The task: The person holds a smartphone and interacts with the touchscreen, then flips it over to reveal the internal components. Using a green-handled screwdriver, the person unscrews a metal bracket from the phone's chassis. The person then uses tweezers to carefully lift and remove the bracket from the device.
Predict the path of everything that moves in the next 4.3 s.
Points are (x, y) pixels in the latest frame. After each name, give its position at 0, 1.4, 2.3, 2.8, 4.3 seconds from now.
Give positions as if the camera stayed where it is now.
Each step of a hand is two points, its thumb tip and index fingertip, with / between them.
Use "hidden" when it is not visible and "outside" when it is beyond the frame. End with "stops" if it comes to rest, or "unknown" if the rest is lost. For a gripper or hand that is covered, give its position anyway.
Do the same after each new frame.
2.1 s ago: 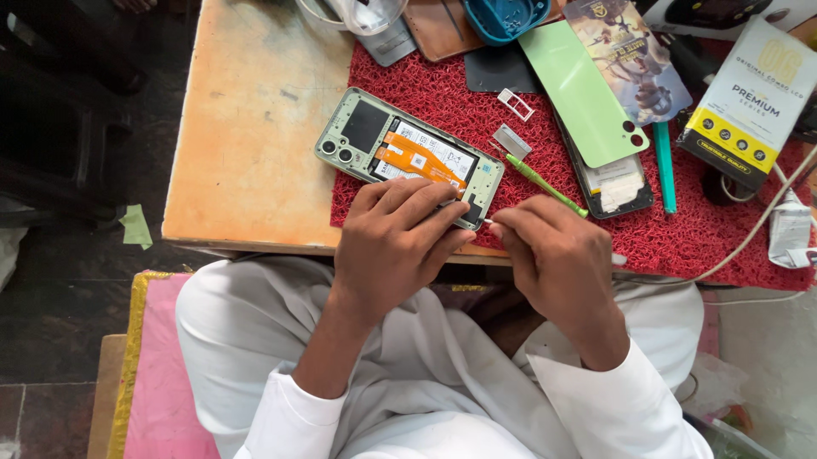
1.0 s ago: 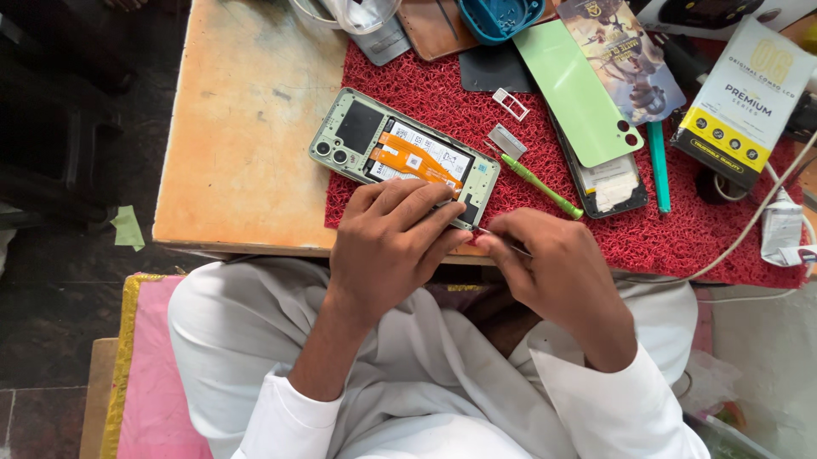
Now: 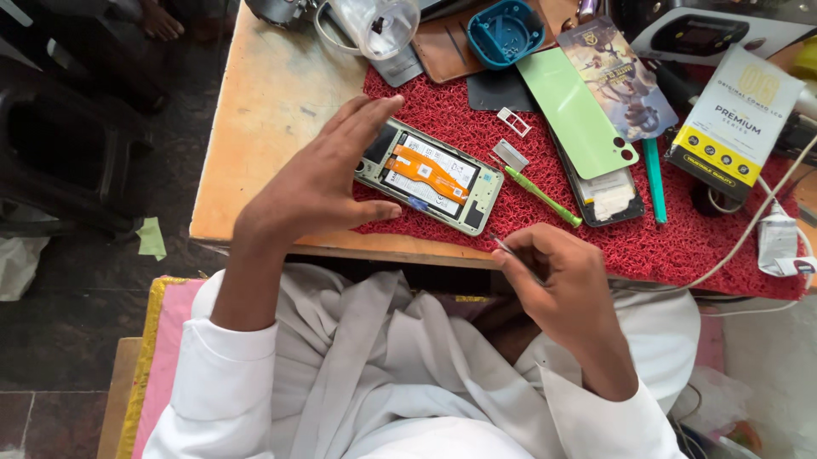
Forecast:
opened green smartphone with exposed battery: (421, 173) (419, 214) (419, 214) (420, 181) (428, 180)
metal tweezers: (513, 255) (526, 363) (530, 248) (522, 229) (517, 231)
left hand: (397, 213)/(392, 90) (506, 355)/(514, 366) (461, 294)/(449, 272) (445, 211)/(432, 151) (443, 206)/(424, 144)
right hand: (500, 255)/(507, 251) (702, 214)/(674, 202) (536, 247)/(525, 226) (510, 240)/(503, 223) (505, 232)/(504, 217)

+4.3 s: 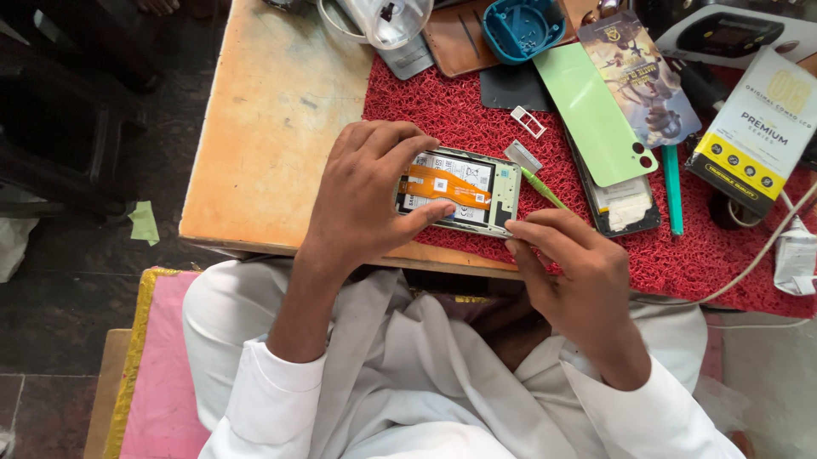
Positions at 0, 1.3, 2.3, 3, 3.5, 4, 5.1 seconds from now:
metal tweezers: (523, 240) (514, 240) (513, 242) (512, 242) (509, 236) (495, 245) (513, 230)
right hand: (510, 240)/(510, 225) (514, 245)/(509, 232) (509, 245)/(503, 231) (509, 248)/(508, 231) (510, 241)/(509, 226) (499, 254)/(495, 244) (522, 236)/(518, 222)

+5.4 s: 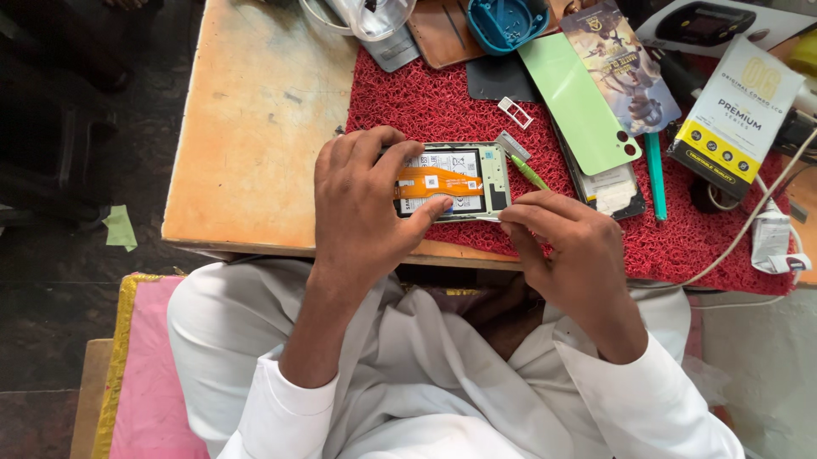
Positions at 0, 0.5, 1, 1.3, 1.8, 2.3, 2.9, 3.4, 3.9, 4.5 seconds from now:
metal tweezers: (503, 221) (509, 219) (503, 220) (501, 220) (506, 225) (515, 231) (508, 243) (520, 243) (526, 243) (506, 238)
left hand: (446, 204)/(416, 150) (445, 203)/(417, 148) (446, 203)/(417, 150) (445, 203)/(416, 149) (446, 203)/(419, 152) (444, 202)/(417, 151) (447, 215)/(409, 167) (444, 224)/(413, 179) (442, 225)/(413, 182) (442, 226)/(421, 189)
right hand: (507, 223)/(504, 212) (507, 221)/(511, 208) (505, 224)/(502, 212) (501, 224)/(500, 211) (501, 223)/(497, 213) (509, 235)/(507, 214) (514, 240)/(508, 223) (514, 245)/(514, 224) (515, 244)/(519, 223) (509, 244)/(509, 229)

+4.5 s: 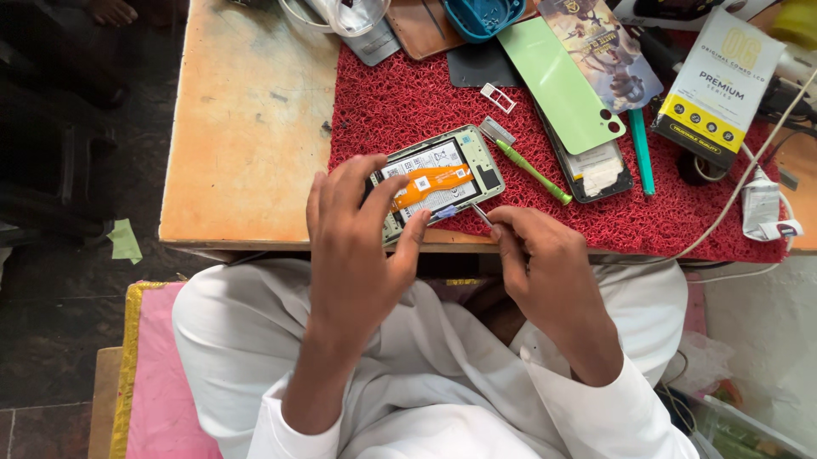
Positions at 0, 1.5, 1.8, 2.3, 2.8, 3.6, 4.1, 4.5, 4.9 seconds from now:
metal tweezers: (492, 226) (487, 226) (484, 227) (481, 228) (483, 231) (483, 234) (478, 241) (480, 236) (475, 235)
left hand: (426, 216)/(402, 182) (422, 240)/(424, 201) stops
right hand: (495, 231)/(494, 216) (483, 225)/(484, 218) (478, 224)/(479, 216) (478, 225)/(481, 219) (473, 232)/(479, 214) (468, 233)/(480, 226) (462, 236)/(474, 232) stops

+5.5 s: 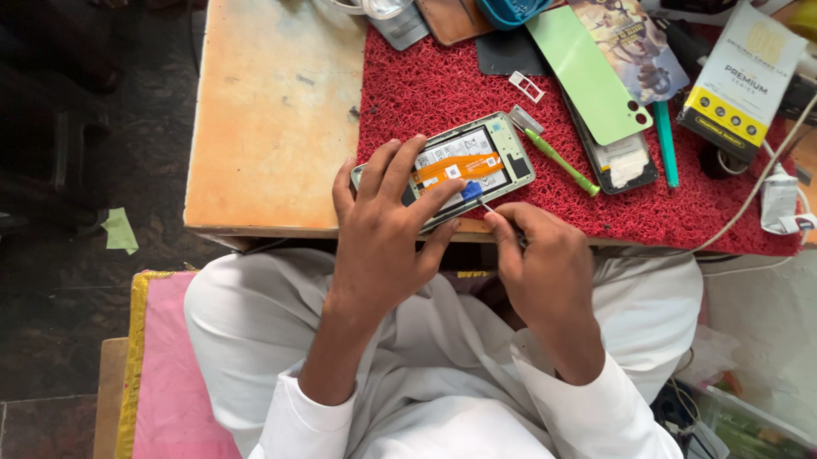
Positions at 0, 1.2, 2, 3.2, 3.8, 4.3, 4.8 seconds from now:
metal tweezers: (506, 223) (499, 228) (490, 223) (483, 214) (495, 218) (494, 222) (486, 219)

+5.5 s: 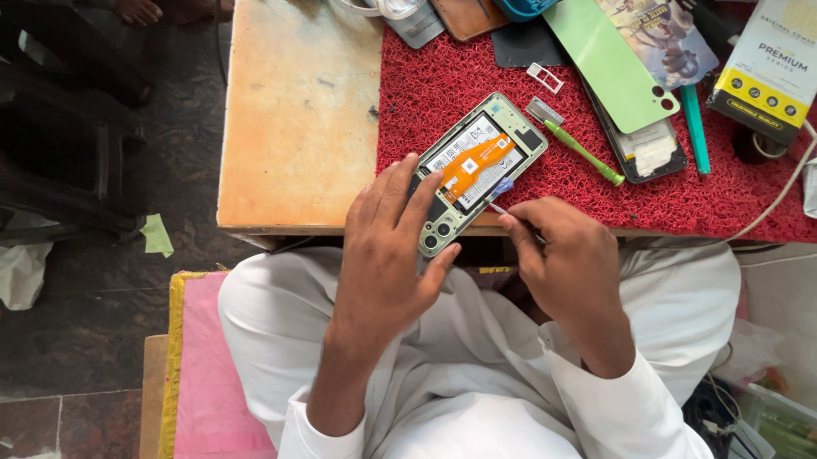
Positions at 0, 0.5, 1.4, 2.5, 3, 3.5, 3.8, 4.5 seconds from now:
left hand: (454, 250)/(434, 171) (454, 245)/(428, 163) (460, 250)/(395, 174) (461, 246)/(396, 174) (460, 243)/(387, 172) stops
right hand: (507, 219)/(512, 215) (500, 221)/(504, 213) (501, 218)/(510, 209) (497, 214)/(501, 213) (489, 224)/(500, 215) (493, 221)/(500, 211) stops

